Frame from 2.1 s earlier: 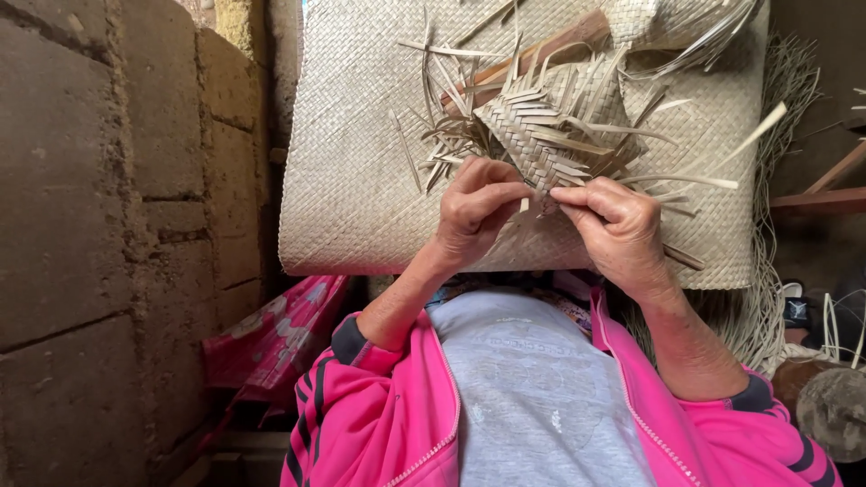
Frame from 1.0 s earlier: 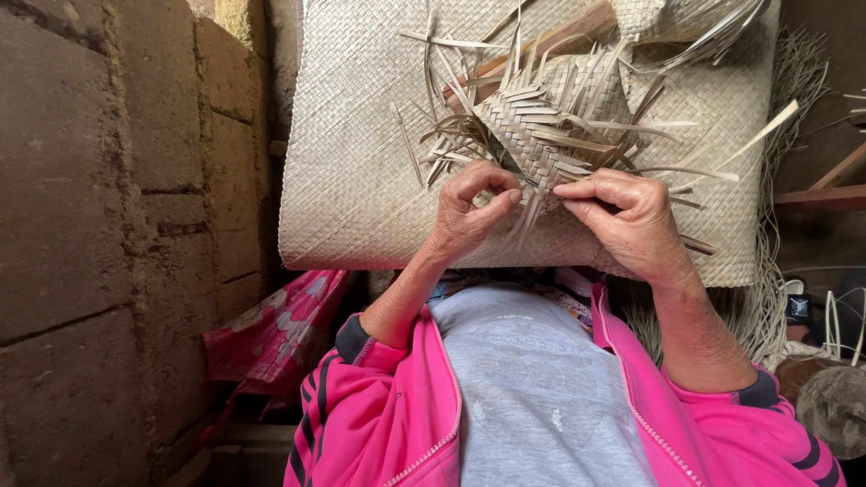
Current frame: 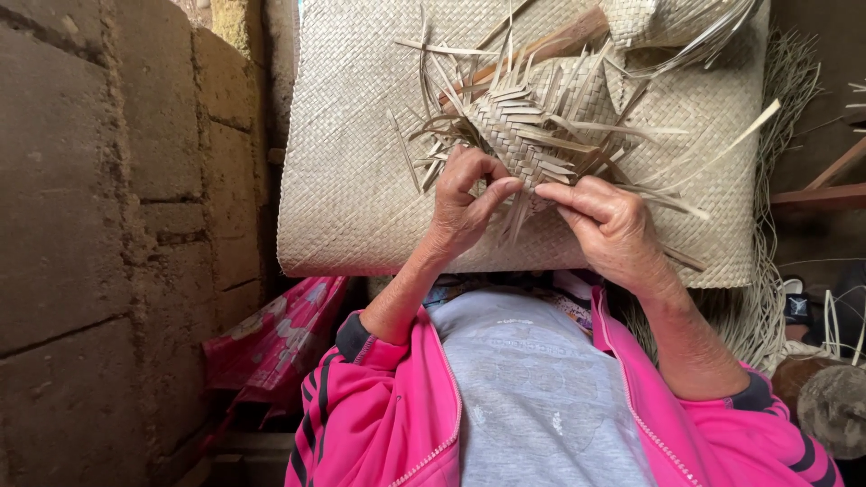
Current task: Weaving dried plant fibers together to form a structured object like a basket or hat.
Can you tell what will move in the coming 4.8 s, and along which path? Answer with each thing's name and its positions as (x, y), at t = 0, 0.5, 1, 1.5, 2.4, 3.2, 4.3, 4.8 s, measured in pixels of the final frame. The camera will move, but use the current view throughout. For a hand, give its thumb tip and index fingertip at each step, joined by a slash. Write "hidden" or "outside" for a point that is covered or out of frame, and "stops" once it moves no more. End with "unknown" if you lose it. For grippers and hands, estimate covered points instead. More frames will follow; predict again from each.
half-woven palm basket with loose strips: (544, 124) (538, 117) (540, 115) (537, 115) (576, 121) (535, 115) (589, 188) (576, 182)
small woven palm basket with bundled fringe: (666, 20) (666, 20) (666, 20) (666, 20) (666, 20) (666, 20) (666, 20) outside
bunch of palm strip offcuts: (436, 111) (436, 111) (436, 111) (436, 111) (436, 111) (436, 111) (553, 31) (509, 5)
left hand: (521, 180)/(506, 181) (520, 185)/(517, 192) (520, 180)/(513, 193) (532, 168)/(519, 171) (549, 164)/(547, 178) (452, 199)/(375, 138) (538, 50)/outside (687, 32)/outside
right hand: (556, 202)/(536, 186) (541, 201)/(520, 175) (572, 216)/(536, 185) (598, 233)/(553, 201) (581, 219)/(608, 205) (541, 192)/(570, 196) (649, 246)/(645, 261) (610, 245)/(592, 243)

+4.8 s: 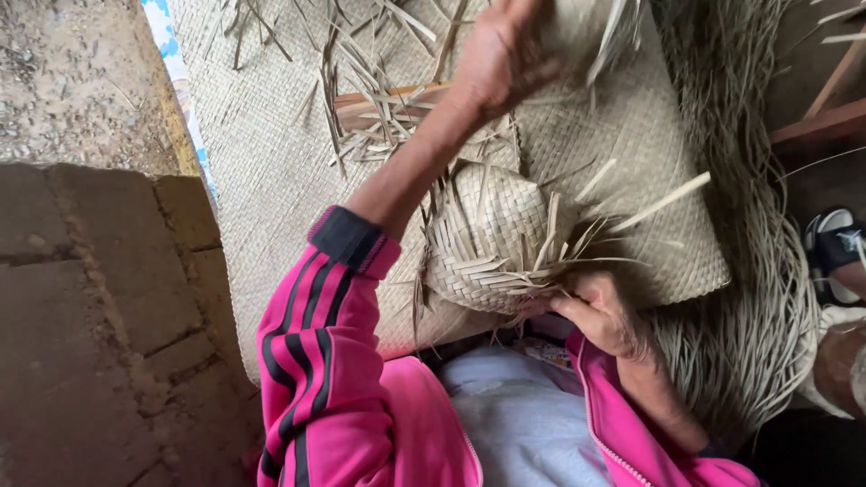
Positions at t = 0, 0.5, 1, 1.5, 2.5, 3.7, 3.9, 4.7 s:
half-woven palm basket with loose strips: (498, 241) (517, 246) (533, 278) (640, 304) (619, 159) (473, 208) (467, 207) (433, 246)
flat reddish wooden stick: (413, 104) (413, 104) (412, 86) (428, 88) stops
bunch of palm strip offcuts: (379, 95) (389, 118) (363, 108) (388, 121) (358, 137) (324, 181) stops
left hand: (561, 64)/(544, 19) (452, 66)/(456, 79) (506, 123)/(490, 40) (503, 163)/(515, 148) (379, 173)/(387, 146) (293, 170)/(289, 156) (367, 250)/(370, 257) (408, 260)/(424, 279)
right hand: (549, 299)/(531, 299) (594, 316)/(583, 321) (602, 328)/(589, 318) (648, 353)/(644, 336) (662, 240)/(680, 273) (507, 277)/(501, 296) (493, 272)/(492, 291) (492, 287)/(492, 285)

